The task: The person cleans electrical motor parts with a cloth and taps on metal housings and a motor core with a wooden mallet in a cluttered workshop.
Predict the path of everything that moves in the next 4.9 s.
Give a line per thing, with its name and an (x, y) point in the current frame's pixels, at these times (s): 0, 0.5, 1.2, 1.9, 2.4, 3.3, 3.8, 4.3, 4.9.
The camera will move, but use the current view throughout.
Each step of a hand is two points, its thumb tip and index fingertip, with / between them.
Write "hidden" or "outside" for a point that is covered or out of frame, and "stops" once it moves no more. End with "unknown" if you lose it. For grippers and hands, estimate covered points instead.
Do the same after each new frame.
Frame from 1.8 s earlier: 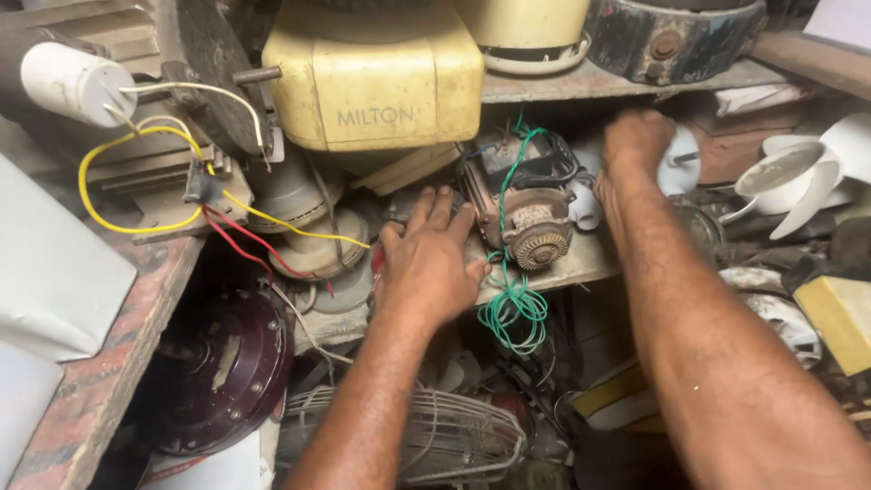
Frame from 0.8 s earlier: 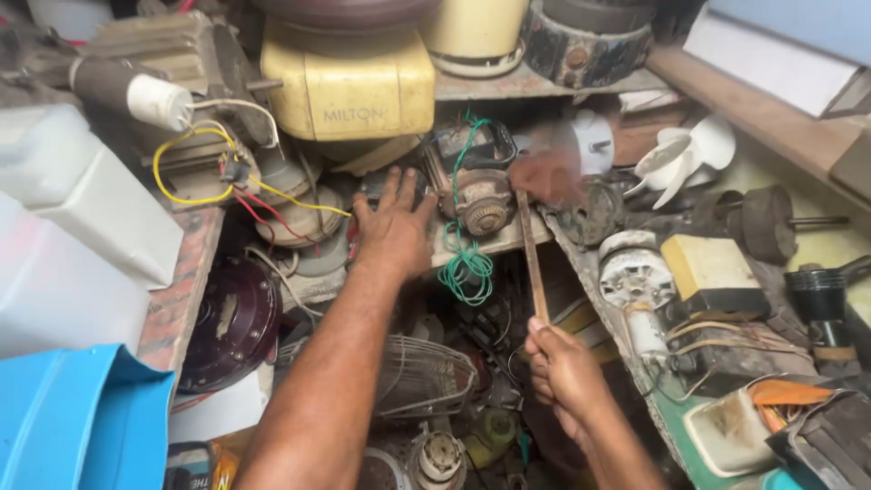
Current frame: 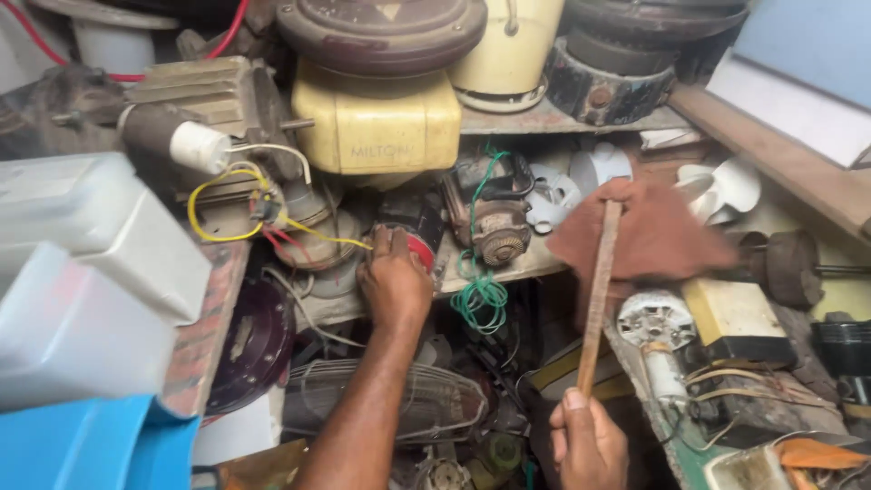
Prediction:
wooden stick duster with reddish-brown cloth: (612, 252) (486, 243) (428, 269) (382, 288) (694, 209) (564, 256) (483, 190) (554, 218) (690, 324)
left hand: (415, 255)/(399, 228) (422, 241)/(395, 222) (353, 227)/(368, 225) (316, 238)/(340, 228) (425, 256)/(402, 232) (469, 283)/(437, 258) (509, 374)/(518, 385) (624, 452)/(614, 447) (574, 465)/(562, 468)
right hand: (574, 391)/(552, 418) (510, 395)/(503, 430) (468, 438)/(462, 458) (453, 455)/(448, 454) (528, 422)/(518, 450) (556, 384)/(543, 420) (642, 359)/(659, 346) (706, 356)/(716, 295) (737, 368)/(759, 308)

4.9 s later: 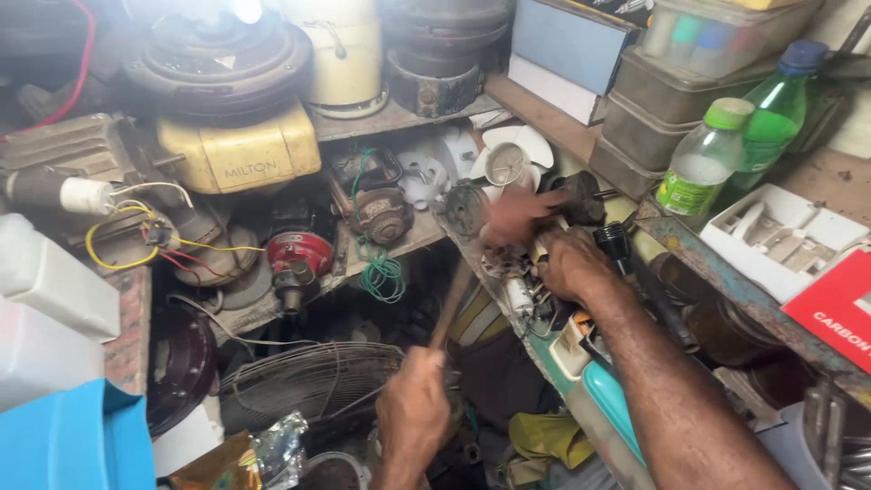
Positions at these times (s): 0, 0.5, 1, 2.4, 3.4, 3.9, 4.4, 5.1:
wooden stick duster with reddish-brown cloth: (490, 245) (349, 179) (304, 247) (291, 276) (396, 274) (360, 289) (263, 327) (108, 386)
left hand: (435, 358)/(432, 365) (424, 352)/(433, 355) (424, 383)/(427, 379) (453, 367)/(469, 370) (407, 391)/(414, 395) (295, 444)/(304, 430) (147, 446)/(149, 429) (133, 425)/(100, 410)
right hand: (538, 268)/(546, 225) (539, 274)/(539, 235) (543, 275)/(553, 237) (537, 259)/(538, 238) (454, 359)/(449, 367) (314, 411)/(299, 412) (316, 453)/(310, 443) (205, 438)/(205, 417)

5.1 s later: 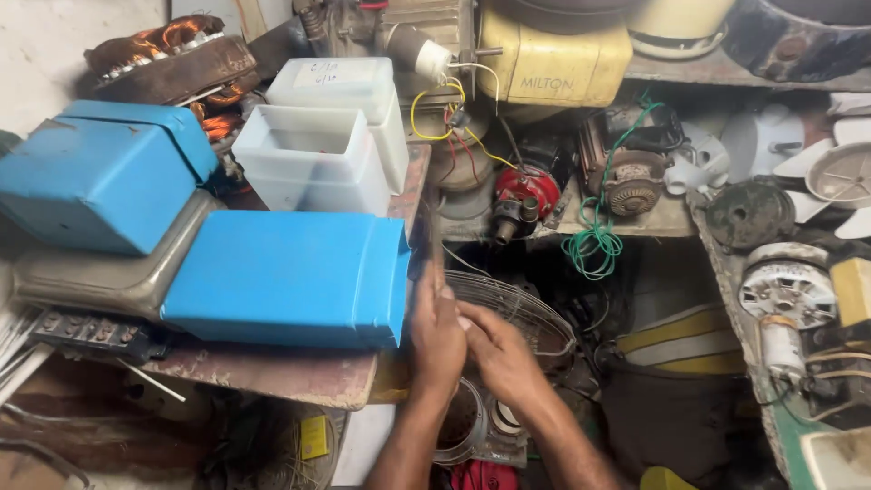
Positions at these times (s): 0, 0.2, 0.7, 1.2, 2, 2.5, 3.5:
wooden stick duster with reddish-brown cloth: (427, 245) hidden hidden hidden hidden (493, 244) (702, 351)
left hand: (432, 286)/(413, 260) (412, 266)/(418, 262) (407, 245)/(407, 236) (412, 222)/(416, 215) (417, 240)/(412, 233) (494, 358)/(494, 332) (442, 281)/(430, 282)
right hand: (460, 327)/(455, 308) (485, 315)/(474, 308) (468, 275)/(475, 239) (466, 271)/(470, 241) (480, 285)/(483, 260) (501, 339)/(489, 340) (560, 435)/(552, 421)

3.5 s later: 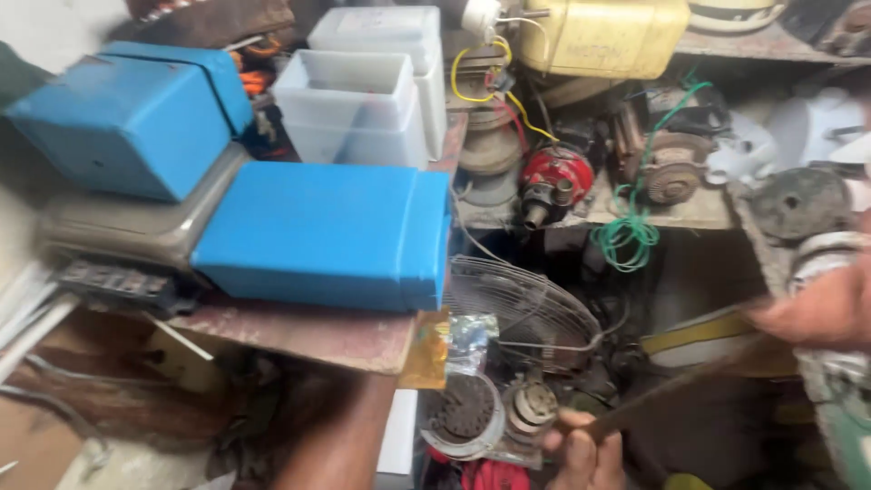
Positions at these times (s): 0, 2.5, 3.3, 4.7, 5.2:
wooden stick duster with reddish-brown cloth: (755, 340) hidden (785, 480) (630, 382) (774, 478)
left hand: (453, 245)/(439, 248) (551, 315)/(560, 275) (546, 385)/(540, 351) (502, 399)/(494, 371) (505, 393)/(503, 366)

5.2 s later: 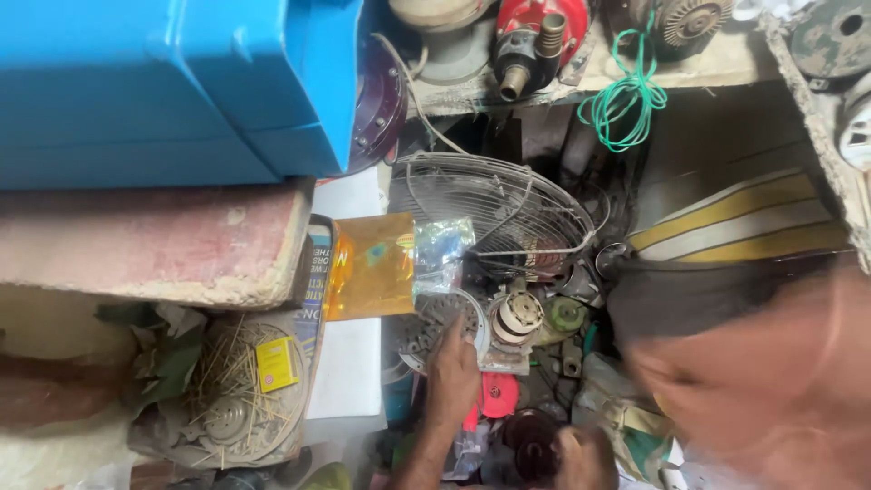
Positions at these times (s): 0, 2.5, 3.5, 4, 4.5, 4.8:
wooden stick duster with reddish-brown cloth: (755, 388) (611, 247) (555, 294) (517, 327) (587, 320) (444, 321)
left hand: (465, 340)/(461, 310) (440, 288)/(419, 264) (448, 304)/(438, 287) (434, 305)/(434, 291) (381, 314)/(395, 296) (376, 319)/(386, 297)
right hand: (565, 429)/(561, 423) (584, 410)/(586, 410) unknown

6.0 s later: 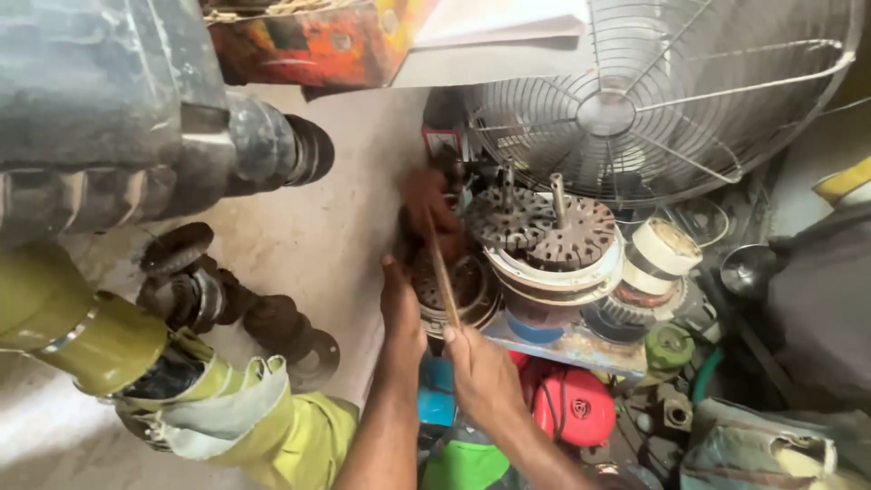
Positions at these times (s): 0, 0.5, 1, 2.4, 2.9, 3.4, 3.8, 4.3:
wooden stick duster with reddish-brown cloth: (433, 231) (385, 168) (390, 144) hidden hidden (630, 388) (700, 439) outside
left hand: (389, 262)/(419, 256) (446, 280)/(426, 251) (442, 293)/(426, 273) (632, 341)/(609, 270) (632, 335)/(616, 264) (629, 343)/(610, 273) stops
right hand: (453, 333)/(454, 348) (427, 295)/(437, 307) (413, 274)/(414, 281) outside unknown

